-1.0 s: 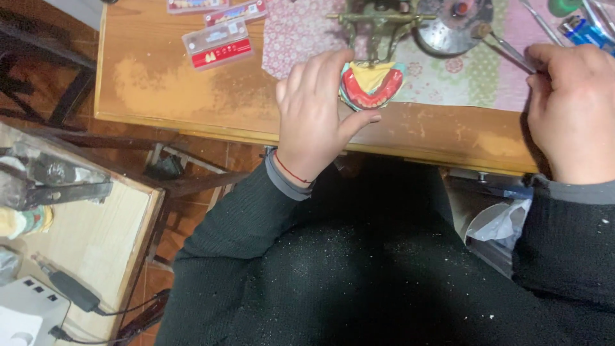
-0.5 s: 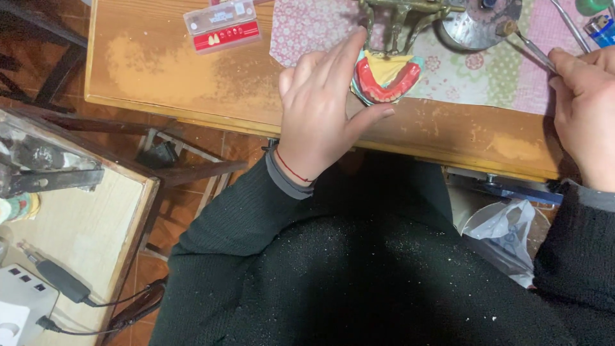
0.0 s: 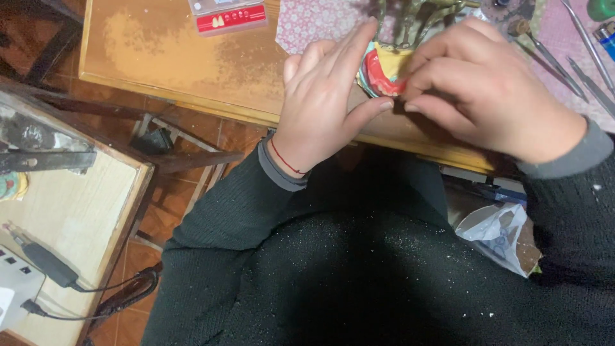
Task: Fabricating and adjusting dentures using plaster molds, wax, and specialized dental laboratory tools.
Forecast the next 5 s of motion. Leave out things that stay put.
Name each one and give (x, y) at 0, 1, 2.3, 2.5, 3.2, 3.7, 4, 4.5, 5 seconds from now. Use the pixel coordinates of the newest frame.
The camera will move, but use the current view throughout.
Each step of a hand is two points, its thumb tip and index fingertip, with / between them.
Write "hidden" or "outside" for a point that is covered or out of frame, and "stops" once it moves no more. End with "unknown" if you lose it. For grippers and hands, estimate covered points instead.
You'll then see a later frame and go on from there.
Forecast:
dental articulator with wax denture models: (399, 38) (390, 39) (402, 38) (401, 39) (402, 39) (399, 41) (396, 42) (402, 39) outside
left hand: (389, 106)/(364, 22) (385, 103)/(365, 24) (398, 107)/(366, 24) (398, 106)/(366, 24) (398, 108)/(369, 31) (398, 109)/(370, 30) (398, 109)/(372, 29) (399, 111)/(373, 27) outside
right hand: (416, 105)/(420, 91) (401, 101)/(406, 92) (407, 101)/(412, 96) (408, 99)/(412, 94) (411, 101)/(419, 92) (412, 101)/(417, 95) (411, 102)/(413, 95) (413, 103)/(421, 85) outside

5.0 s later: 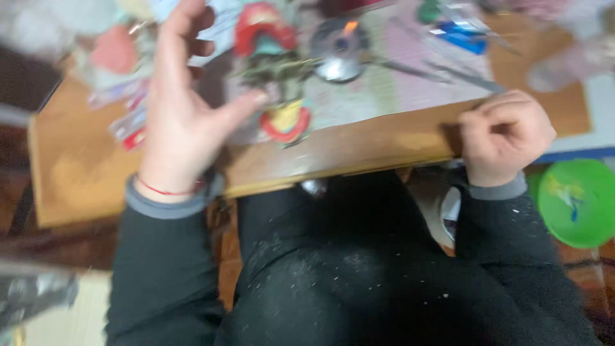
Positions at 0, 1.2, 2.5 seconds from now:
dental articulator with wax denture models: (276, 73) (248, 94) (242, 104)
plastic alcohol torch bottle: (569, 65) (313, 156) (492, 81)
left hand: (263, 101)/(207, 14) (228, 52)/(220, 36) (229, 78)/(195, 46)
right hand: (458, 117)/(476, 122) (302, 181)/(324, 138) unknown

